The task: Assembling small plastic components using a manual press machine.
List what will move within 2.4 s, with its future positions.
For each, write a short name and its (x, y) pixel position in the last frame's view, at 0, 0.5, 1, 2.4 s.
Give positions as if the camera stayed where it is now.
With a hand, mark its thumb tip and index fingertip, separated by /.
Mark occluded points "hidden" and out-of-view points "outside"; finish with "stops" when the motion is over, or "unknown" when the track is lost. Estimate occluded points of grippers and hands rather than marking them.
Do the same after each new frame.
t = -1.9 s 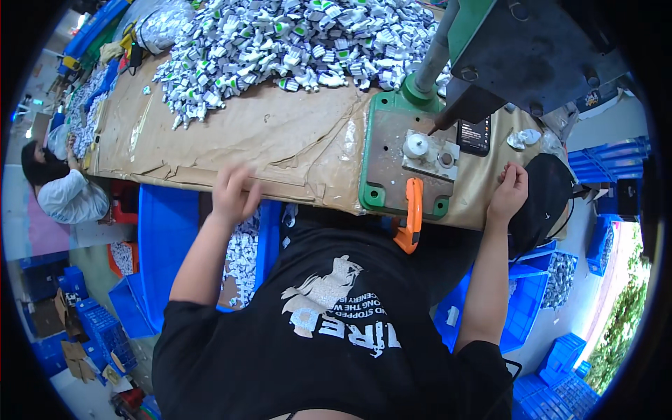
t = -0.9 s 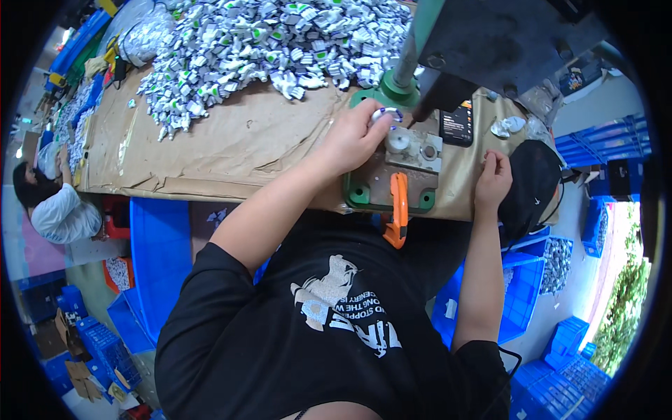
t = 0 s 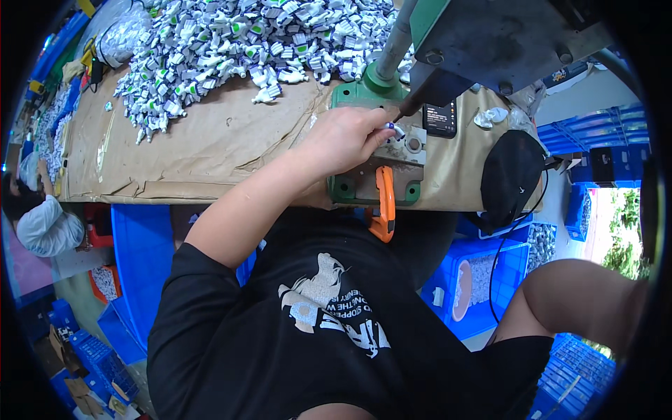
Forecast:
white and purple plastic part: (267, 93) (267, 93) (267, 93) (293, 100)
left hand: (387, 133)/(379, 127) (388, 135)/(385, 122) (391, 135)/(385, 121) (301, 107)/(275, 103)

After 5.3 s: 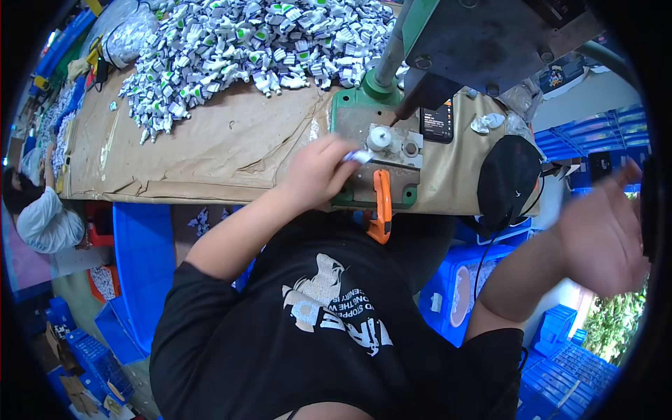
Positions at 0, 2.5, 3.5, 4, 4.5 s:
left hand: (348, 164)/(350, 154) (389, 139)/(376, 136) (377, 150)/(375, 135) (222, 233)/(220, 233) (266, 83)/(253, 95)

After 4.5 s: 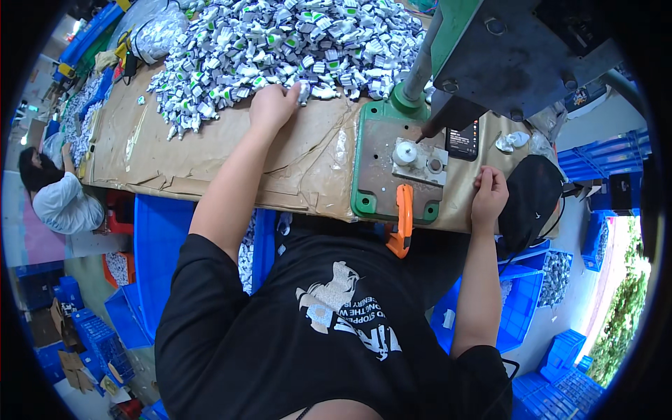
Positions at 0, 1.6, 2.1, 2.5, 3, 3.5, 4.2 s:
white and purple plastic part: (303, 92) (417, 148) (417, 147) (416, 148) hidden hidden hidden
white and purple plastic part: (326, 93) (326, 93) (326, 93) (326, 93) (326, 93) (305, 91) (345, 132)
left hand: (298, 89)/(284, 99) (413, 153)/(403, 148) (412, 153)/(404, 148) (408, 158)/(401, 150) (244, 244)/(243, 239) (308, 109)/(300, 94) (345, 137)/(341, 135)

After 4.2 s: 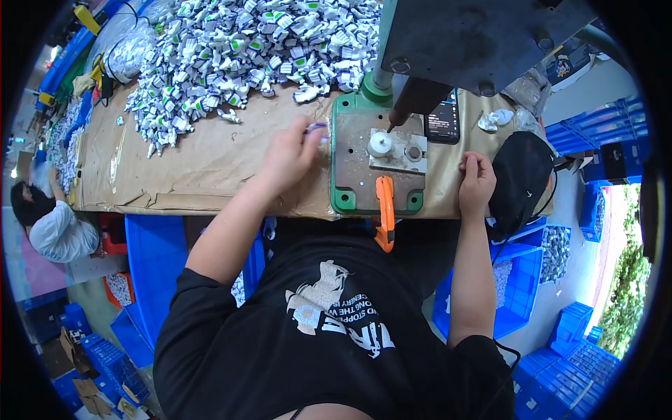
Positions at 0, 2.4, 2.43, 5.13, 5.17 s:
white and purple plastic part: (229, 115) (229, 115) (229, 115) (254, 219) (243, 224)
left hand: (319, 133)/(315, 132) (232, 232)/(227, 232) (229, 219)/(224, 219) (267, 216)/(268, 208) (256, 225)/(254, 217)
right hand: (471, 155)/(464, 154) (483, 153)/(476, 149) (482, 153)/(475, 149) (575, 150)/(556, 125) (548, 143)/(530, 128)

